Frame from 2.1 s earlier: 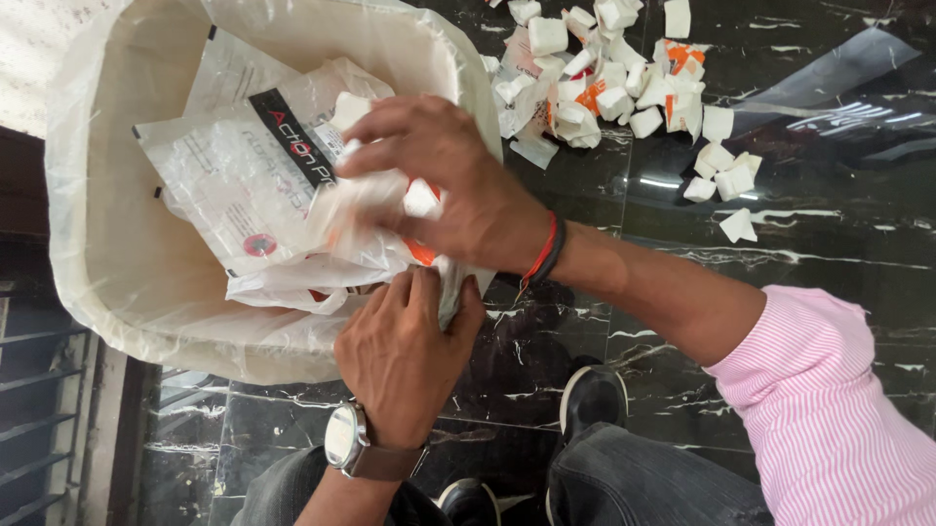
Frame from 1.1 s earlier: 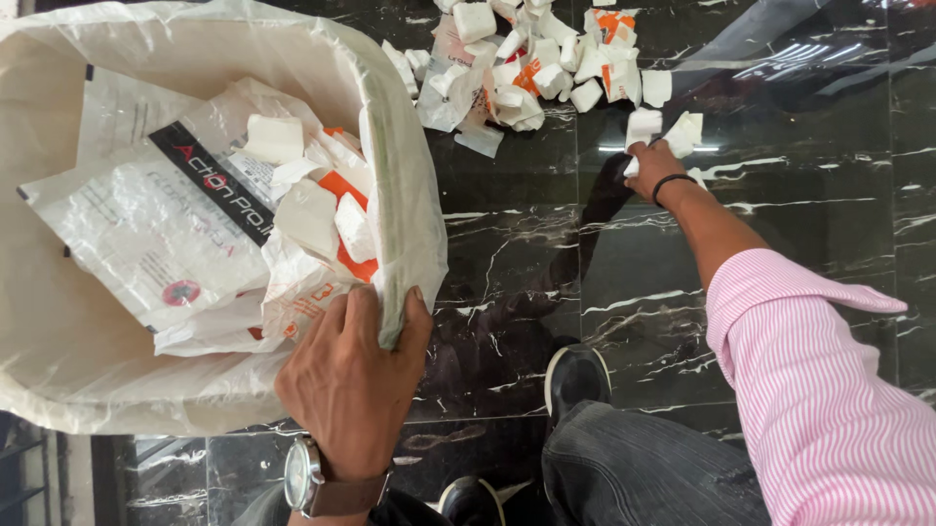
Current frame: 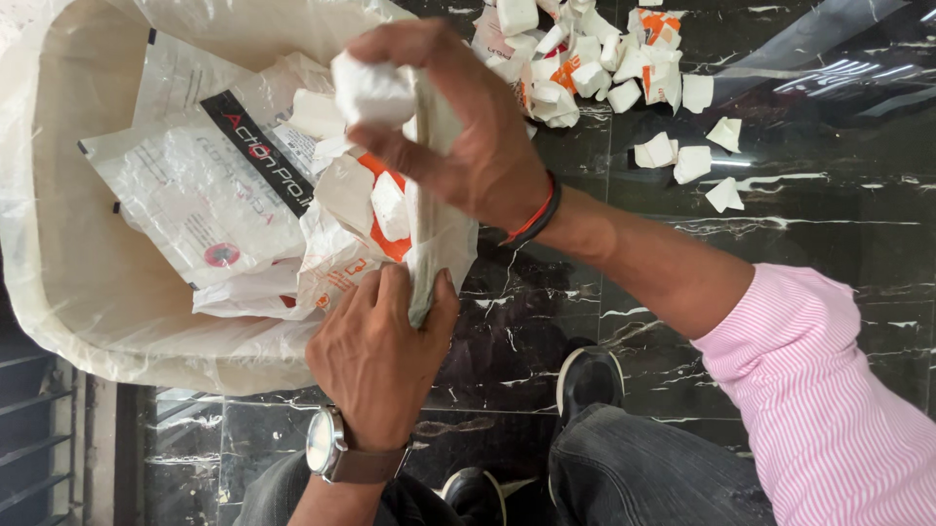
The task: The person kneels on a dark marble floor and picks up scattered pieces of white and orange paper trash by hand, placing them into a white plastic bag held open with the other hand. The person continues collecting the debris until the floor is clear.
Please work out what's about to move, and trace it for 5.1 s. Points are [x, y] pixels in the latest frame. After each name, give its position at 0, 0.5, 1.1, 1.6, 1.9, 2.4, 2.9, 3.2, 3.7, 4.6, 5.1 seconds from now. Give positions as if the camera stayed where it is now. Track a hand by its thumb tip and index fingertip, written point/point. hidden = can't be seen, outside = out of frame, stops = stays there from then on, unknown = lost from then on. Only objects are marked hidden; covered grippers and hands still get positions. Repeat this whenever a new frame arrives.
small white foam chunk: [373, 91] [364, 174] stops
large white foam chunk: [692, 164] hidden hidden [683, 171] [665, 73] [425, 59] [306, 219] stops
curled white paper scrap: [658, 149] [658, 149] [658, 149] [658, 149] [658, 149] [658, 149] [658, 149] [646, 161] [637, 169] [429, 71] [331, 160]
left hand: [442, 274]/[403, 302] [453, 275]/[413, 304] [450, 273]/[411, 302] [445, 272]/[408, 302] [447, 274]/[408, 303] [450, 273]/[411, 302] [448, 273]/[410, 294] [452, 271]/[414, 295] [448, 269]/[411, 289] [445, 271]/[405, 294] [438, 272]/[401, 284]
right hand: [352, 143]/[363, 53] [582, 14]/outside [651, 186]/[659, 139] [676, 187]/[700, 153] [642, 82]/[686, 50] [426, 125]/[454, 12] [505, 49]/[521, 4] [613, 111]/[630, 93] [638, 185]/[644, 155] [422, 90]/[426, 66] [357, 178]/[341, 108]

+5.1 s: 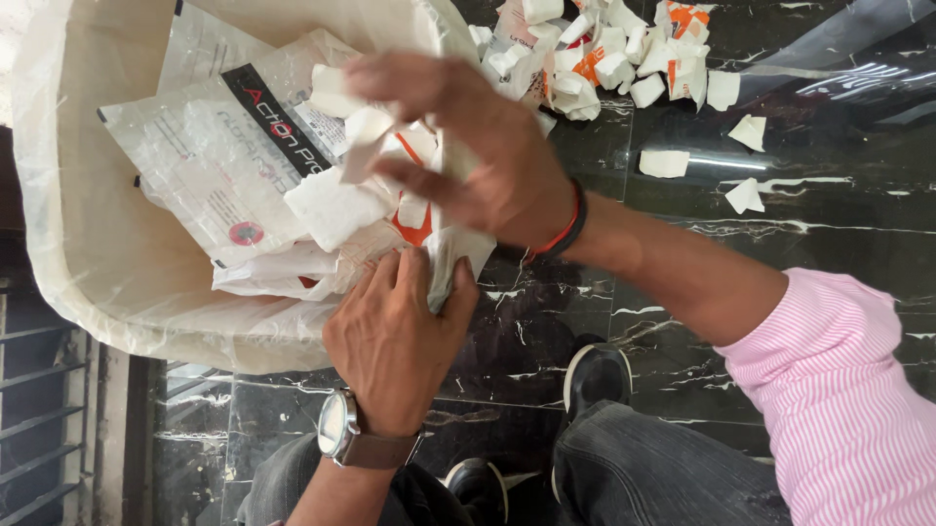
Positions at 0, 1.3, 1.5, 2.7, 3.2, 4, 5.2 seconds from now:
white bin lined with a plastic bag: [254, 172] [256, 166] [262, 168] [287, 162] [286, 162] [267, 171] [188, 238]
rectangular white paper scrap: [664, 164] [632, 104] [629, 100] [320, 140] [320, 140] [320, 140] hidden
triangular white paper scrap: [744, 196] [744, 196] [740, 199] [734, 205] [711, 196] [557, 13] hidden
clear printed plastic packet: [526, 69] [526, 69] [526, 69] [526, 69] [526, 69] [526, 69] [494, 130]
left hand: [462, 262]/[424, 273] [460, 264]/[419, 286] [465, 265]/[424, 287] [464, 263]/[418, 284] [458, 266]/[408, 288] [464, 274]/[413, 290] [403, 291]/[361, 261]
right hand: [389, 162]/[377, 88] [657, 177]/[660, 151] [644, 109]/[641, 82] [722, 203]/[749, 182] [707, 214]/[726, 196] outside/[585, 15] [561, 102]/[567, 109]

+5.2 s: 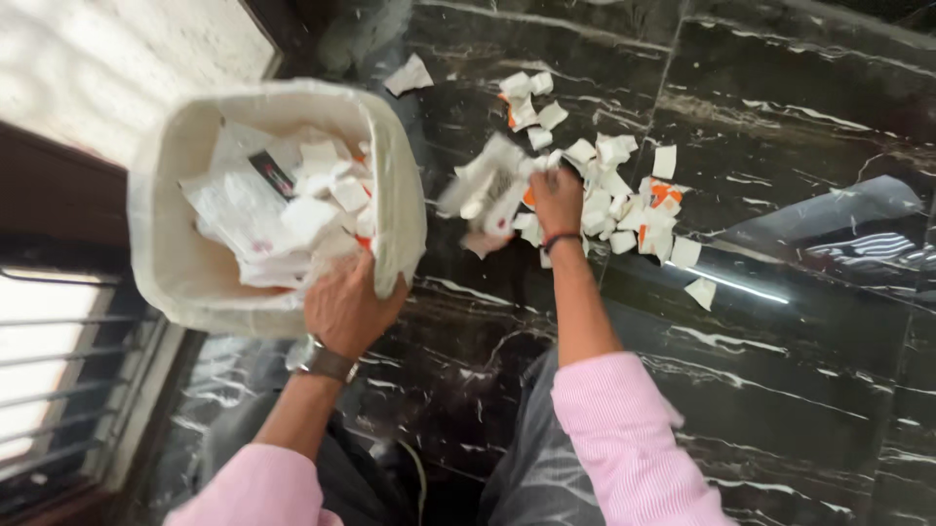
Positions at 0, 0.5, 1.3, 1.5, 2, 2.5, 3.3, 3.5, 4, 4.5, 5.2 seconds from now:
white bin lined with a plastic bag: [278, 205] [262, 176] [231, 205] [231, 205] [231, 205] [231, 205] [231, 205] [246, 195] [258, 184] [253, 189] [252, 176]
clear printed plastic packet: [490, 187] [555, 129] [440, 173] [470, 194] [356, 159] [256, 155] [317, 179] stops
small folded white paper scrap: hidden hidden hidden hidden hidden hidden hidden [513, 237] [513, 237] [537, 228] [517, 202]
left hand: [406, 269]/[380, 244] [410, 255]/[384, 253] [446, 269]/[410, 201] [424, 239]/[450, 249] [312, 211]/[341, 214] [221, 214]/[212, 167] [381, 214]/[351, 182] [439, 235]/[405, 189] [437, 230]/[412, 189] [432, 231]/[392, 186] [427, 229]/[398, 198]
right hand: [540, 170]/[545, 176] [573, 150]/[576, 147] [489, 228]/[482, 212] [467, 271]/[455, 264] [467, 245]/[452, 254] [551, 173]/[542, 168] [583, 158]/[574, 152] [574, 163]/[566, 156] [549, 173]/[543, 168] [537, 217]/[541, 208] [513, 220]/[512, 193]

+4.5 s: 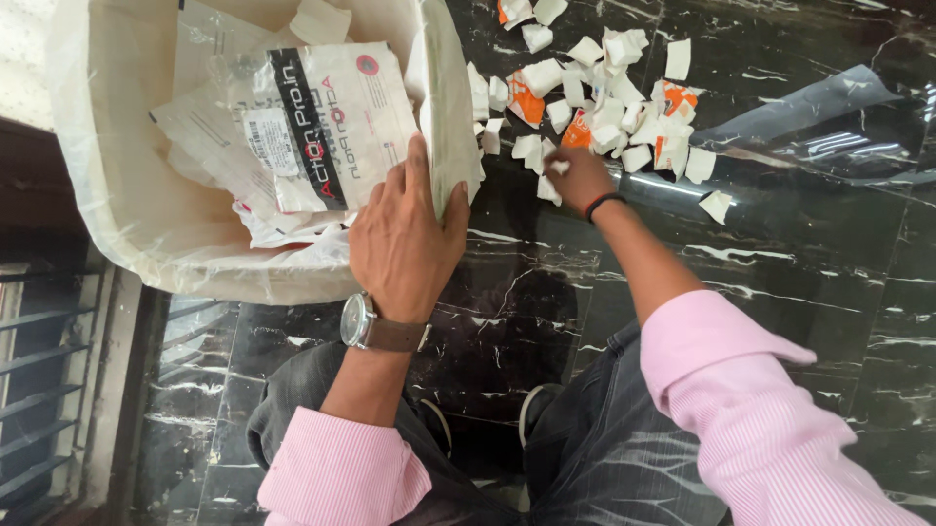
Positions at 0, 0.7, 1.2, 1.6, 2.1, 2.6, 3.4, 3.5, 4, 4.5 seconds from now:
white bin lined with a plastic bag: [266, 134] [261, 118] [271, 100] [277, 111] [270, 114] [267, 118] [274, 121] [277, 123] [291, 113] [288, 109]
small folded white paper scrap: [551, 186] [527, 157] [383, 102] [385, 158] stops
white paper scrap with orange patch: hidden hidden hidden hidden hidden hidden [278, 141] [282, 192] stops
left hand: [458, 189]/[411, 136] [452, 187]/[416, 151] [455, 193]/[417, 151] [455, 190]/[420, 171] [456, 188]/[425, 174] [461, 192]/[429, 178] [459, 188]/[429, 172] [456, 190]/[425, 173] stops
right hand: [545, 174]/[548, 164] [520, 178]/[519, 147] [443, 164]/[439, 90] [515, 105]/[515, 93] [485, 210]/[480, 196] [477, 209]/[468, 198] [555, 63]/[559, 46] [571, 86]/[573, 84] [542, 220]/[543, 205] [531, 240]/[542, 217]

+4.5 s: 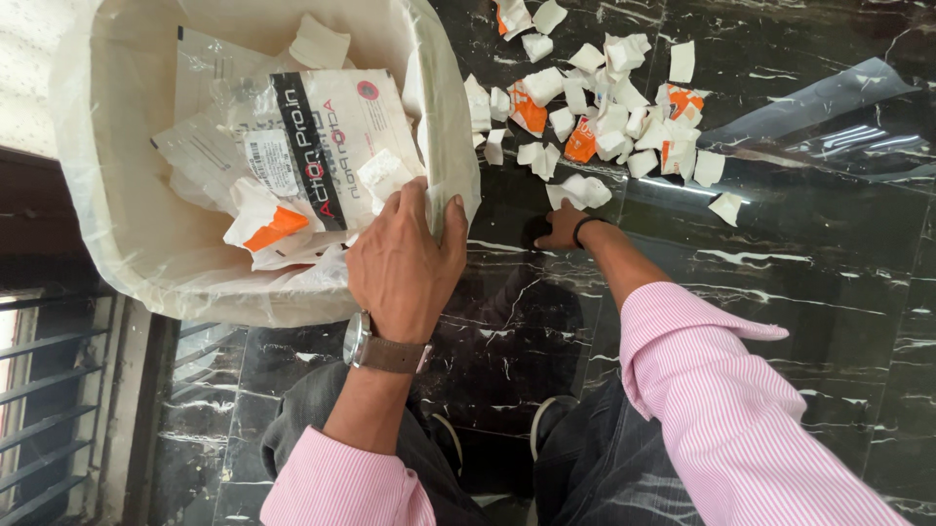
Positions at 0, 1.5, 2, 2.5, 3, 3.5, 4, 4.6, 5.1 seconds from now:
white bin lined with a plastic bag: [266, 153] [277, 149] [270, 150] [261, 160] [276, 138] [254, 167] [344, 207] [354, 200] [352, 198]
pointed white paper scrap: [563, 194] [365, 178] stops
small curved white paper scrap: [591, 191] [591, 191] [532, 84] [485, 204] stops
narrow orange and white paper scrap: hidden hidden hidden hidden hidden hidden outside [440, 89] [441, 93]
left hand: [454, 203]/[423, 186] [461, 204]/[431, 192] [462, 210]/[424, 185] [454, 229]/[426, 190] [460, 184]/[429, 158] [437, 194]/[412, 110] [529, 264]/[548, 190] [520, 284]/[538, 209] [515, 278]/[536, 202]
right hand: [538, 245]/[550, 220] [567, 226]/[573, 203] [515, 133]/[530, 85] [450, 167]/[433, 95] [474, 173]/[470, 126] [486, 155]/[473, 150] [534, 12]/outside [440, 133]/[431, 106] [471, 88]/[476, 33]

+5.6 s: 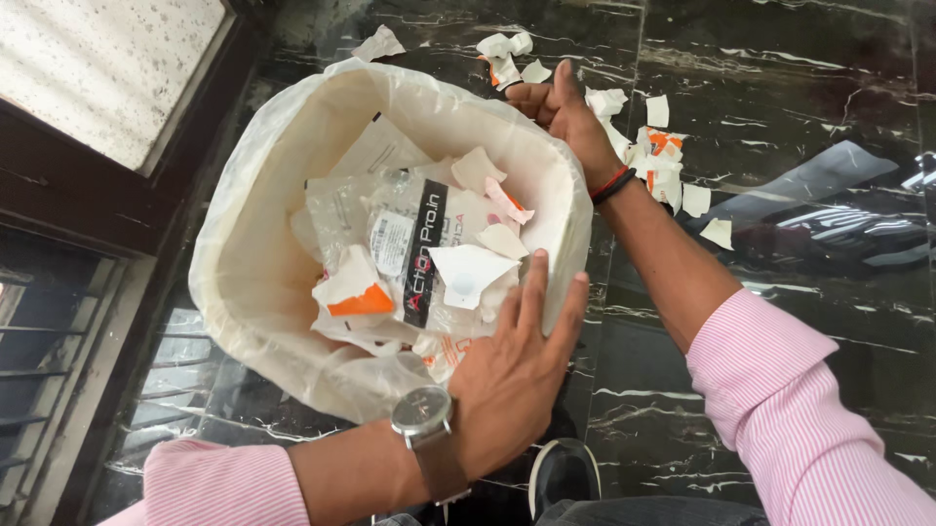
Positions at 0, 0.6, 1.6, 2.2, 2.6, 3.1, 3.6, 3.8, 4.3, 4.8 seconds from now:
white bin lined with a plastic bag: [389, 237] [356, 219] [315, 200] [302, 212] [304, 212] [304, 210] [305, 210] [306, 215] [307, 217] [297, 224]
small white scrap: hidden hidden [548, 203] [503, 29] [392, 273] stops
crumpled white scrap: hidden hidden hidden hidden hidden [590, 180] [570, 207] [570, 212] [581, 150] [386, 219]
left hand: [538, 372]/[572, 274] [522, 327]/[542, 271] [500, 291]/[514, 233] [500, 296]/[500, 247] [501, 308]/[501, 257] [494, 309]/[497, 257] [497, 309]/[494, 258] [499, 311]/[498, 263] [502, 310]/[503, 262] [501, 317]/[495, 263]
right hand: [571, 68]/[510, 99] [563, 118]/[546, 130] [537, 211]/[544, 191] [508, 73]/[505, 29] [550, 60]/[546, 22] [565, 226]/[587, 179] [566, 221]/[585, 201] [567, 240]/[569, 199] [578, 165]/[592, 136] [518, 105]/[520, 69]

